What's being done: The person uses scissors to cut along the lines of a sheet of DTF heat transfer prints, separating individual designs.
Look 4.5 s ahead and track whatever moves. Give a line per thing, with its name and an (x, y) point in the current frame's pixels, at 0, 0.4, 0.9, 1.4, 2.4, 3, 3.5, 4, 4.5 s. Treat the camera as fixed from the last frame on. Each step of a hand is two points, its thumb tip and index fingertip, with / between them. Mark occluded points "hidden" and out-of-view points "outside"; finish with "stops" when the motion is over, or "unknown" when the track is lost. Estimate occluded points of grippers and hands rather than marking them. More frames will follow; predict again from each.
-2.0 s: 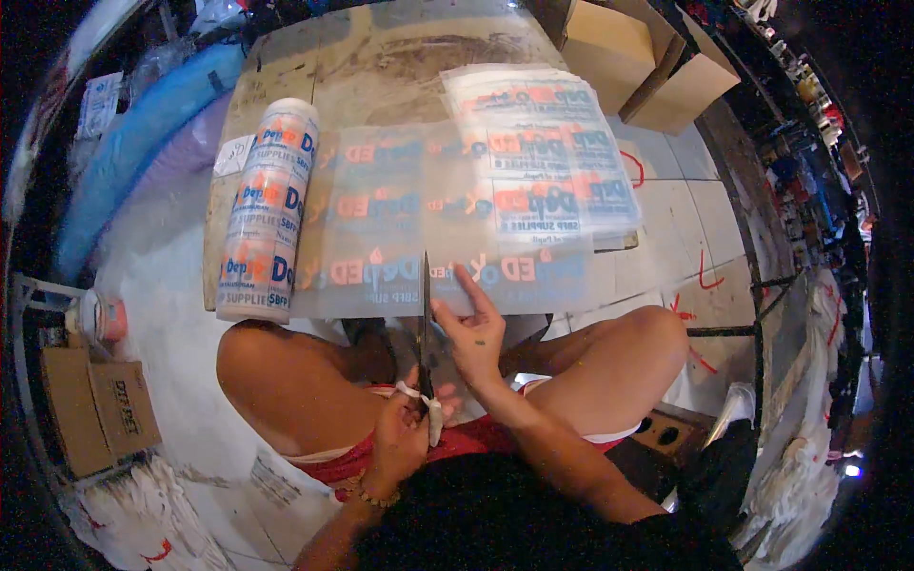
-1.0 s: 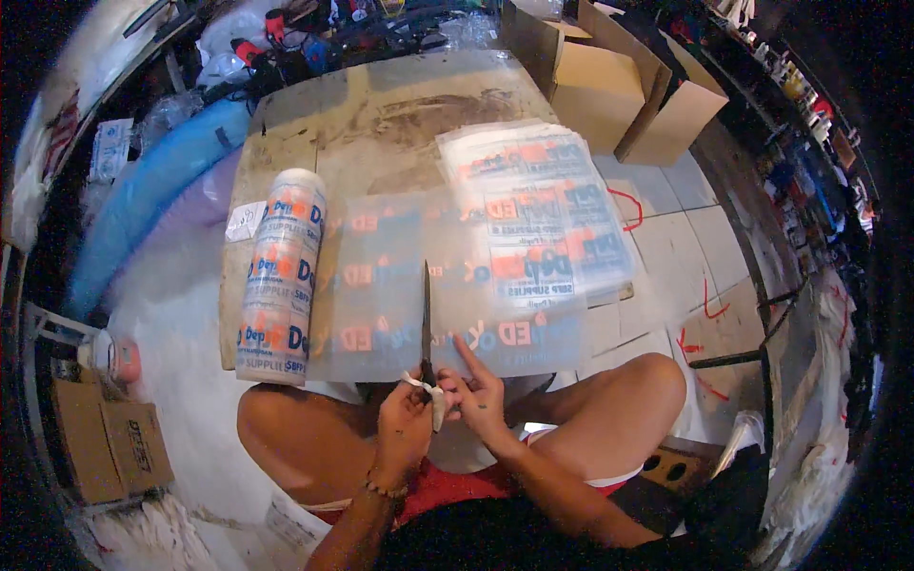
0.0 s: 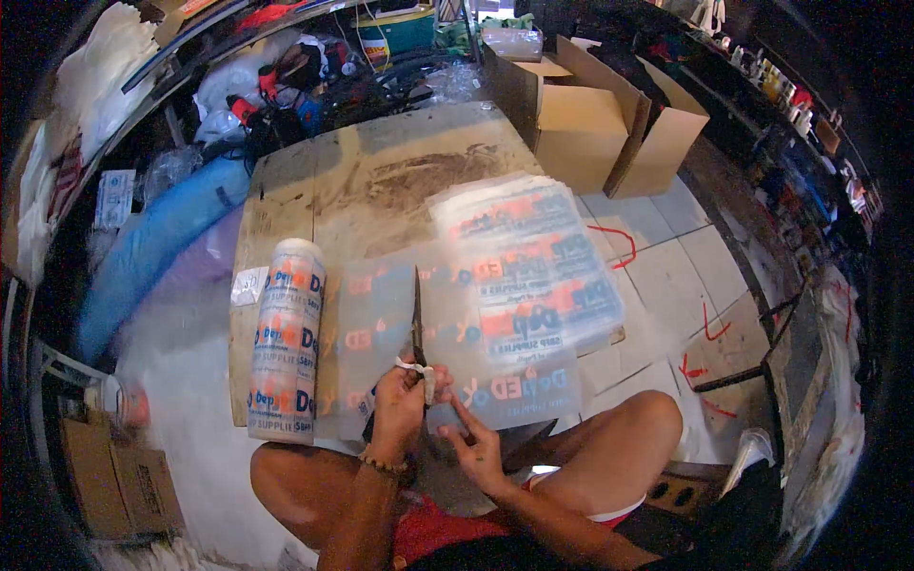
scissors with cloth-wrapped handles: (418, 343) (415, 291) (326, 334) (245, 338) (216, 365) (415, 503) (414, 486) (409, 468) (402, 430)
printed transfer sheet: (497, 340) (499, 334) (535, 284) (532, 270) stops
printed transfer sheet: hidden hidden hidden hidden (466, 347) (449, 354) (443, 351) (446, 345) (453, 340)
left hand: (435, 372)/(435, 364) (425, 317)/(428, 315) (352, 386)/(326, 342) (275, 384)/(231, 336) (247, 410)/(213, 382) (438, 553)/(419, 519) (440, 530)/(412, 491) (429, 511)/(408, 479) (420, 467)/(403, 436)
right hand: (444, 429)/(455, 397) (444, 430)/(452, 399) (505, 347)/(510, 321) (442, 418)/(463, 363) (544, 363)/(547, 341) (414, 422)/(422, 392) (412, 420)/(422, 392) (410, 422)/(424, 391) (419, 425)/(425, 392)

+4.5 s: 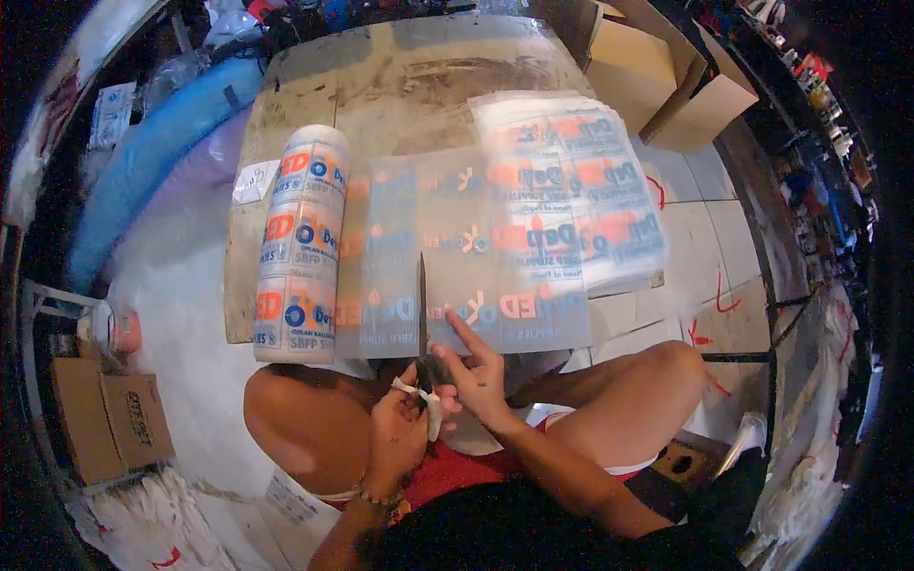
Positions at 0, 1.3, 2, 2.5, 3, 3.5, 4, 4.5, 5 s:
scissors with cloth-wrapped handles: (424, 354) (418, 237) (408, 183) (320, 203) (300, 229) (219, 269) (238, 259) (397, 447) (422, 443)
roll of printed transfer film: (303, 243) (303, 243) (303, 243) (303, 243) (317, 227) (265, 251) (290, 238) (302, 240) (302, 240)
printed transfer sheet: (503, 253) (500, 251) (525, 229) (581, 196) stops
printed transfer sheet: hidden hidden hidden hidden hidden (353, 229) (503, 252) stops
left hand: (442, 400)/(423, 362) (432, 267)/(435, 267) (415, 197)/(426, 201) (346, 273)/(319, 221) (307, 300)/(268, 231) (242, 314)/(204, 277) (256, 307)/(227, 265) (403, 475)/(391, 456) (440, 488)/(424, 458)
right hand: (441, 349)/(453, 311) (437, 352)/(449, 313) (462, 343)/(477, 296) (553, 270)/(568, 231) (403, 307)/(434, 253) (400, 269)/(395, 217) (573, 283)/(576, 254) (441, 362)/(456, 318) (435, 348)/(451, 310)

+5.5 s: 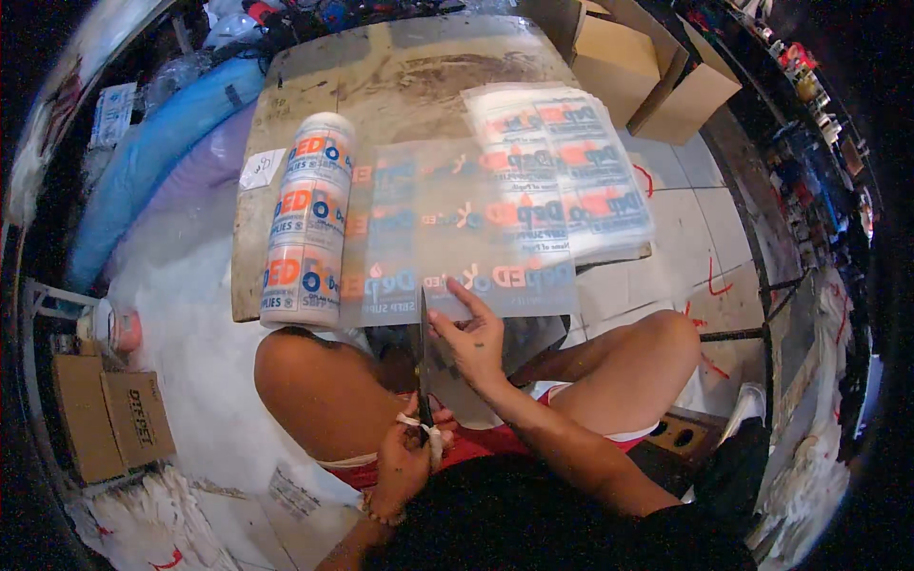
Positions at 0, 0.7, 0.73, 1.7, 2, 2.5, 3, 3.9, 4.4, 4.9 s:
scissors with cloth-wrapped handles: (424, 385) (419, 348) (420, 343) (414, 270) (415, 255) (416, 220) (383, 137) (301, 186) (271, 205) (265, 225)
roll of printed transfer film: (310, 220) (310, 220) (310, 220) (310, 220) (310, 220) (310, 220) (310, 220) (327, 209) (294, 209) (314, 217)
printed transfer sheet: (497, 228) (495, 235) (495, 233) (492, 238) (490, 233) (491, 234) (503, 234) (565, 173) stops
left hand: (447, 433)/(430, 398) (438, 396)/(417, 358) (437, 389)/(417, 352) (431, 308)/(422, 293) (432, 292)/(428, 279) (433, 253)/(430, 249) (404, 161)/(401, 167) (312, 255)/(274, 197) (282, 271)/(251, 225) (279, 284)/(246, 239)
right hand: (435, 314)/(450, 280) (434, 318)/(451, 283) (434, 318)/(452, 282) (440, 325)/(447, 290) (438, 323)/(445, 292) (435, 327)/(445, 294) (466, 305)/(474, 276) (431, 311)/(448, 258) (360, 241)/(361, 199) (576, 263)/(579, 231)

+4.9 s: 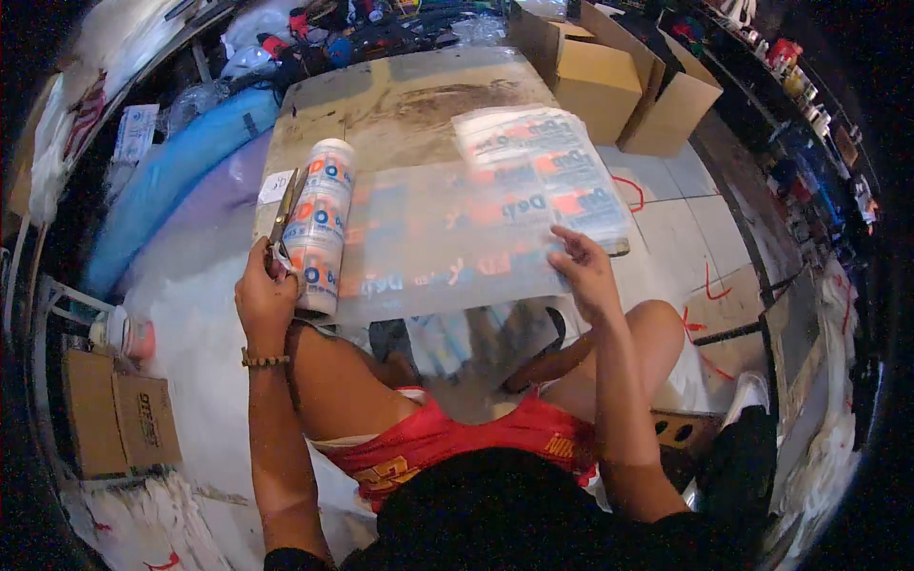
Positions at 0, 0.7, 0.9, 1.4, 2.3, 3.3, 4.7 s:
scissors with cloth-wrapped handles: (278, 228) (416, 399) (419, 385) (418, 377) (418, 352) (420, 332) (407, 219)
left hand: (288, 278)/(261, 240) (430, 444)/(414, 409) (432, 428)/(416, 394) (433, 424)/(414, 389) (436, 391)/(415, 363) (439, 372)/(416, 343) (418, 244)/(420, 239)
right hand: (549, 256)/(553, 229) (423, 315)/(437, 288) (426, 314)/(441, 287) (426, 314)/(442, 283) (429, 315)/(445, 283) (435, 316)/(446, 281) (433, 323)/(440, 291)

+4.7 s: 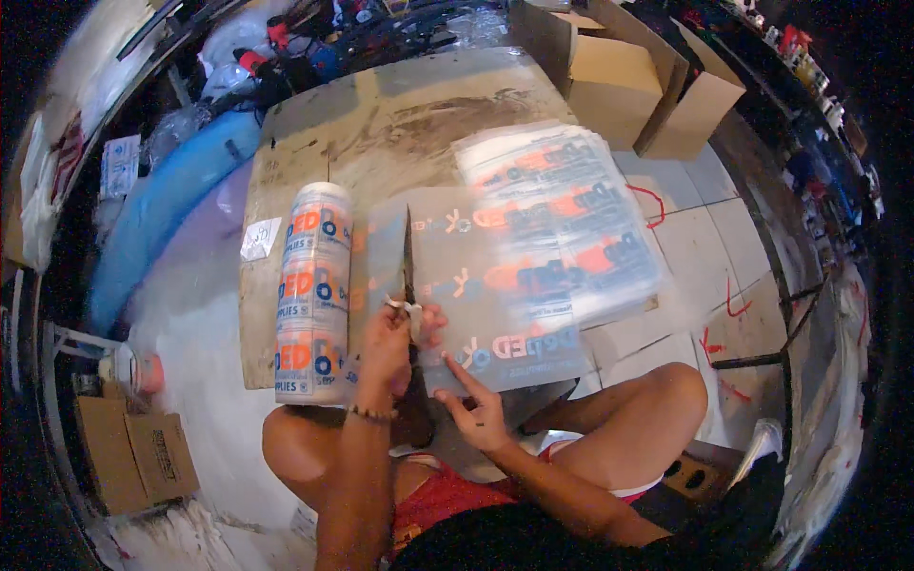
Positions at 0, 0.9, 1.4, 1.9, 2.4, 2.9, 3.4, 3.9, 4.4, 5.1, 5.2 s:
scissors with cloth-wrapped handles: (408, 283) (280, 262) (298, 257) (231, 295) (210, 316) (231, 347) (405, 486) (418, 458) (412, 441) (406, 387) (401, 373)
roll of printed transfer film: (314, 291) (314, 291) (314, 291) (290, 293) (274, 307) (290, 309) (299, 299) stops
printed transfer sheet: (494, 288) (560, 235) (564, 229) stops
printed transfer sheet: hidden hidden hidden (378, 298) (383, 281) (487, 313) stops
left hand: (422, 314)/(425, 304) (300, 304)/(284, 272) (310, 323)/(279, 268) (258, 326)/(221, 286) (239, 349)/(201, 319) (274, 392)/(228, 362) (404, 523)/(410, 497) (410, 492)/(419, 470) (428, 488)/(409, 450) (420, 429)/(406, 398) (413, 415)/(405, 389)
right hand: (443, 395)/(450, 359) (535, 303)/(539, 274) (550, 282)/(563, 263) (392, 357)/(415, 311) (430, 333)/(421, 281) (569, 372)/(563, 339) (416, 397)/(428, 363) (420, 396)/(432, 365) (419, 400)/(435, 366) (427, 404)/(436, 366) (426, 407)/(433, 367)

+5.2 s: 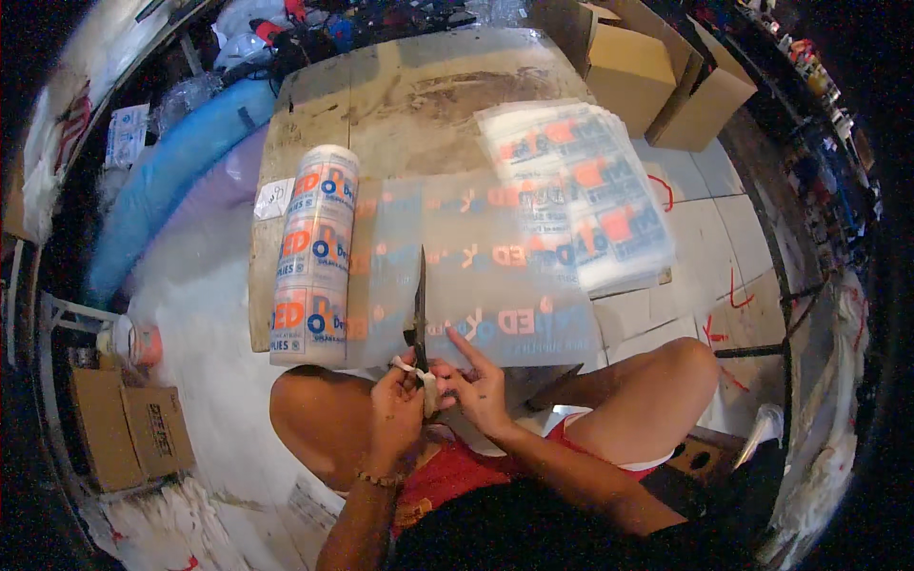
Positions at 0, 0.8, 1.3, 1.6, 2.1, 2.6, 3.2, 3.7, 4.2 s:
scissors with cloth-wrapped handles: (420, 335) (420, 266) (393, 183) (353, 193) (282, 230) (295, 221) (281, 240) (294, 263) (427, 443)
printed transfer sheet: (507, 271) (500, 264) (496, 268) (568, 218) (588, 202) stops
printed transfer sheet: hidden hidden hidden hidden hidden hidden (365, 242) (525, 261) (524, 273)
left hand: (430, 378)/(422, 353) (442, 303)/(438, 293) (402, 202)/(408, 201) (361, 237)/(353, 201) (301, 279)/(282, 240) (308, 285)/(266, 223) (292, 297)/(258, 247) (305, 321)/(282, 276) (437, 497)/(427, 463)
right hand: (445, 371)/(452, 330) (438, 371)/(450, 336) (450, 372)/(455, 343) (535, 294)/(537, 271) (576, 245)/(579, 230) (431, 342)/(453, 281) (382, 287)/(378, 236) (599, 294)/(603, 255) (468, 373)/(485, 330)

